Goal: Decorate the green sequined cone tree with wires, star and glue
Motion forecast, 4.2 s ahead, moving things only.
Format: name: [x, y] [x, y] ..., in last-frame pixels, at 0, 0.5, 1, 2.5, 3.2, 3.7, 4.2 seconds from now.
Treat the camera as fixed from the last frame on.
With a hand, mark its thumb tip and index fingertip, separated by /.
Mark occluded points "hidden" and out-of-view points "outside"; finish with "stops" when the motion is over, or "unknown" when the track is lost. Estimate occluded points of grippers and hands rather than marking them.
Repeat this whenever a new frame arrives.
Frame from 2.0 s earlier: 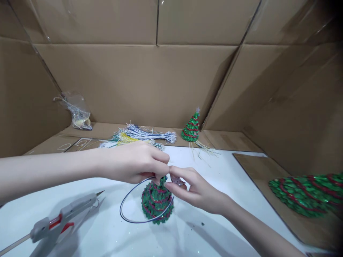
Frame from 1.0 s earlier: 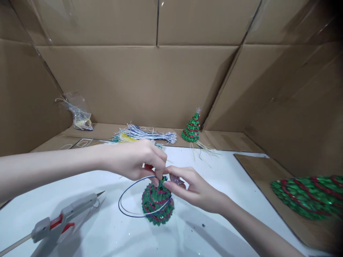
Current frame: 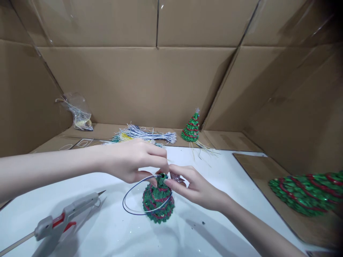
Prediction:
clear star topper with blue and white wires: [178, 180] [179, 180] [179, 180] [235, 157] [232, 148] [219, 141] [202, 144]
left hand: [158, 179]/[163, 178] [154, 171]/[147, 176] [157, 169]/[154, 178] [165, 184]/[163, 179] [168, 181]/[160, 179] [170, 176]/[161, 174] [175, 166]/[175, 159]
right hand: [166, 182]/[157, 179] [166, 183]/[156, 177] [167, 182]/[164, 185] [238, 137]/[228, 155] [234, 140]/[230, 146] [223, 138]/[213, 134] [196, 144]/[190, 149]

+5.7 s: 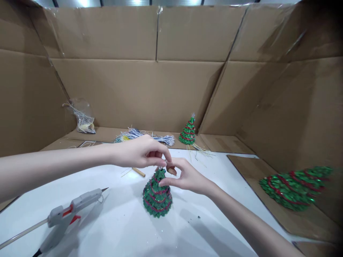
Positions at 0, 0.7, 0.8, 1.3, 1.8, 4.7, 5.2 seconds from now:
clear star topper with blue and white wires: [163, 164] [162, 161] [162, 161] [162, 158] [161, 159] [154, 161] [152, 159]
left hand: [166, 164]/[170, 166] [173, 171]/[161, 165] [172, 170]/[163, 165] [166, 165]/[166, 164] [164, 164]/[163, 163] unknown
right hand: [158, 184]/[165, 176] [158, 186]/[169, 177] [157, 186]/[173, 176] [156, 187]/[160, 170] [155, 188]/[160, 171] [151, 161]/[152, 164] [152, 158]/[151, 162]

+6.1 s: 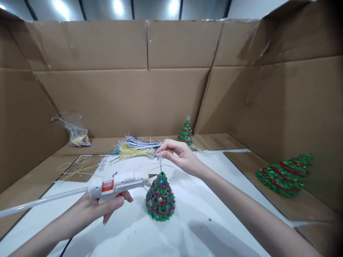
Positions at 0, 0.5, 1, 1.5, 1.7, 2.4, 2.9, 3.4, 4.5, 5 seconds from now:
white hot glue gun with red trigger: [118, 185] [124, 185] [127, 184] [125, 186] [125, 186] [125, 185] [123, 186] [123, 186] stops
left hand: [126, 195]/[130, 198] [133, 195]/[134, 200] [133, 195]/[130, 201] [129, 198]/[123, 209] [130, 197]/[123, 209] [132, 197]/[117, 214] [127, 200]/[113, 215] [127, 200]/[113, 215] [126, 198]/[106, 216] [126, 197]/[106, 216]

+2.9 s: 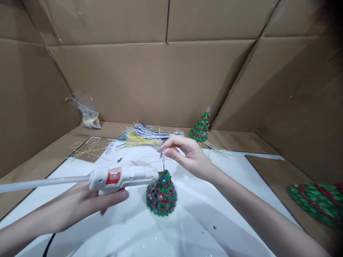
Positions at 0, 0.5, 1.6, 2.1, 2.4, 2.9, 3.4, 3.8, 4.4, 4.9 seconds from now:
clear star topper with blue and white wires: [163, 153] [164, 154] [168, 156] [167, 157] [168, 157] [168, 157] [167, 157] [168, 158] [171, 163] [171, 164]
left hand: [124, 194]/[109, 205] [123, 194]/[108, 204] [122, 192]/[100, 206] [122, 191]/[101, 205] [122, 192]/[99, 206] [119, 191]/[100, 204] [118, 191]/[97, 204] [119, 191]/[98, 205] [120, 190]/[99, 204] [127, 186]/[103, 203]
right hand: [162, 150]/[161, 155] [163, 151]/[162, 157] [168, 151]/[166, 157] [168, 152]/[165, 157] [167, 152]/[166, 158] [167, 153]/[165, 157] [167, 154]/[164, 157] [168, 156]/[165, 159] [172, 162]/[167, 165] [172, 164]/[166, 166]

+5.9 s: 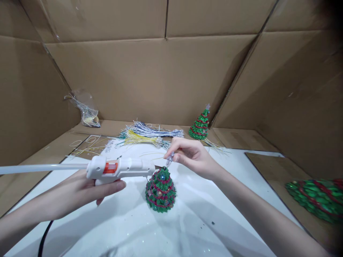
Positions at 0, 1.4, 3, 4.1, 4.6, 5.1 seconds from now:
white hot glue gun with red trigger: [120, 168] [120, 171] [119, 176] hidden hidden [90, 172]
left hand: [125, 182]/[102, 199] [121, 187]/[100, 200] [112, 192]/[109, 198] unknown

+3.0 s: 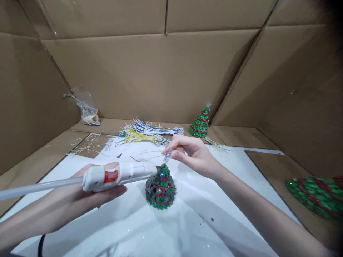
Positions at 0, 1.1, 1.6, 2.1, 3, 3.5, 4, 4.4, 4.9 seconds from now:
clear star topper with blue and white wires: [168, 154] [167, 157] [167, 158] [166, 156] [166, 161] stops
white hot glue gun with red trigger: [120, 175] hidden hidden [91, 171] [90, 171] [88, 172] [88, 171] [92, 174] [90, 176]
right hand: [168, 153]/[163, 155] [166, 155]/[165, 159] [168, 155]/[166, 159] [166, 155]/[166, 158] [169, 160]/[166, 165] [170, 162]/[166, 167] [168, 163]/[168, 168] [165, 164]/[166, 169] [171, 151]/[159, 160]

